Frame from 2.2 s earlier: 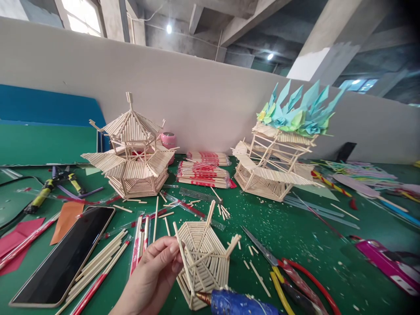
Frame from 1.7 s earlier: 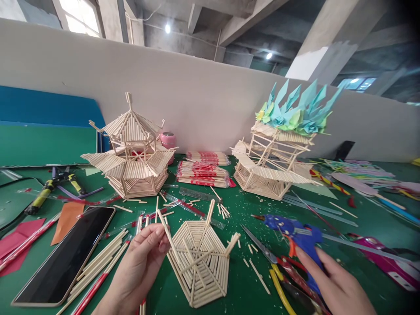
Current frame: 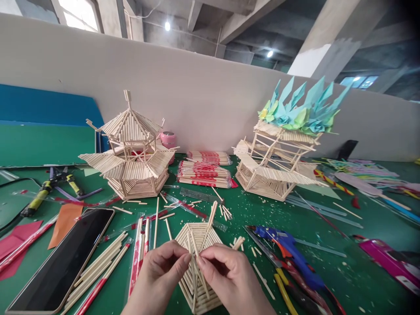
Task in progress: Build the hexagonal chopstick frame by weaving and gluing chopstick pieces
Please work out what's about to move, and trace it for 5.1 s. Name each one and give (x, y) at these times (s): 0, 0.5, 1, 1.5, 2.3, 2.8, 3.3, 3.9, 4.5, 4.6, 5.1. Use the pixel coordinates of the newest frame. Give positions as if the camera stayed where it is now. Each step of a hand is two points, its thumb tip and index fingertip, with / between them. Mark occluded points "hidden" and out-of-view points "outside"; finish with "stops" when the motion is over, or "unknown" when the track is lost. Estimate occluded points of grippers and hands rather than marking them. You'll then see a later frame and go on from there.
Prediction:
short wooden chopstick piece: (192, 259) (189, 260) (189, 260) (190, 261) (191, 264) (192, 267) (192, 270) (192, 271) (195, 270) (197, 265) (196, 253)
short wooden chopstick piece: (199, 264) (199, 263) (201, 260) (194, 261) (192, 264) (192, 268) (192, 270) (192, 271) (195, 272) (198, 267) (198, 254)
left hand: (194, 254)/(193, 267) (193, 252)/(190, 266) (193, 250)/(189, 265) (193, 251)/(189, 268) (193, 252)/(189, 266) (194, 254)/(190, 268) (193, 255)/(188, 270) (194, 255)/(189, 271) (193, 254)/(197, 269) (196, 258)/(201, 269) (204, 265)/(200, 290)
right hand: (199, 257)/(198, 275) (201, 257)/(196, 270) (202, 254)/(199, 267) (197, 258)/(192, 267) (197, 254)/(196, 276) (196, 249)/(201, 275) (194, 247)/(205, 272) (195, 247)/(205, 272) (195, 239)/(203, 260) (199, 233)/(203, 254) (204, 231)/(198, 241)

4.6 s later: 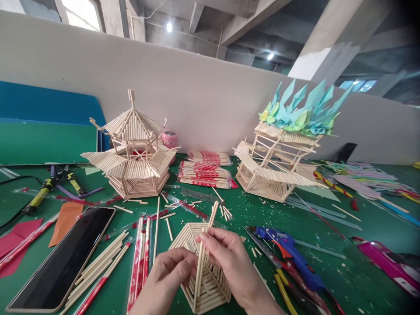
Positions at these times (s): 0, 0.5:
short wooden chopstick piece: (199, 264) (198, 252)
short wooden chopstick piece: (201, 264) (200, 253)
left hand: (198, 256)/(203, 268) (206, 264)/(202, 289)
right hand: (200, 232)/(204, 253) (206, 230)/(199, 240)

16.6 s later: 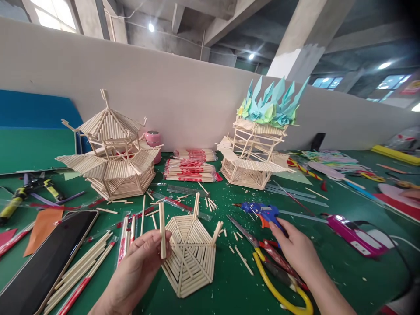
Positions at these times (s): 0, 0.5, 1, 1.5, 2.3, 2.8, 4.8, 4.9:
short wooden chopstick piece: (162, 230) (151, 223) (147, 220) (154, 223) (173, 236) (177, 235) (185, 240) (186, 239)
short wooden chopstick piece: (164, 230) (153, 223) (149, 220) (156, 223) (174, 236) (178, 235) (186, 240) (187, 240)
short wooden chopstick piece: (186, 255) (186, 255) (174, 252) (169, 249) (179, 234) (180, 234) (190, 233) (191, 232)
left hand: (162, 234)/(169, 235) (152, 227)/(156, 225) (148, 224)/(154, 223) (156, 227)/(161, 225) (176, 240)/(183, 243) (178, 244)/(186, 245) unknown
right hand: (271, 221)/(270, 220) (245, 246)/(242, 240) (186, 253)/(177, 252) (186, 245)/(178, 244) (176, 236)/(178, 237) (177, 234)/(178, 237) (188, 236)/(179, 236) (188, 235)/(180, 239)

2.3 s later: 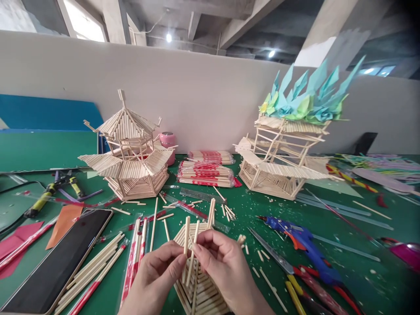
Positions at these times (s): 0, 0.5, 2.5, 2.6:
short wooden chopstick piece: (186, 249) (190, 248) (200, 258) (201, 258)
short wooden chopstick piece: (187, 249) (191, 248) (202, 259) (203, 259)
short wooden chopstick piece: (193, 253) (194, 253) (209, 259) (212, 259)
right hand: (189, 250)/(191, 250) (191, 247)/(191, 251) (204, 254)/(193, 251) (204, 252)/(194, 256)

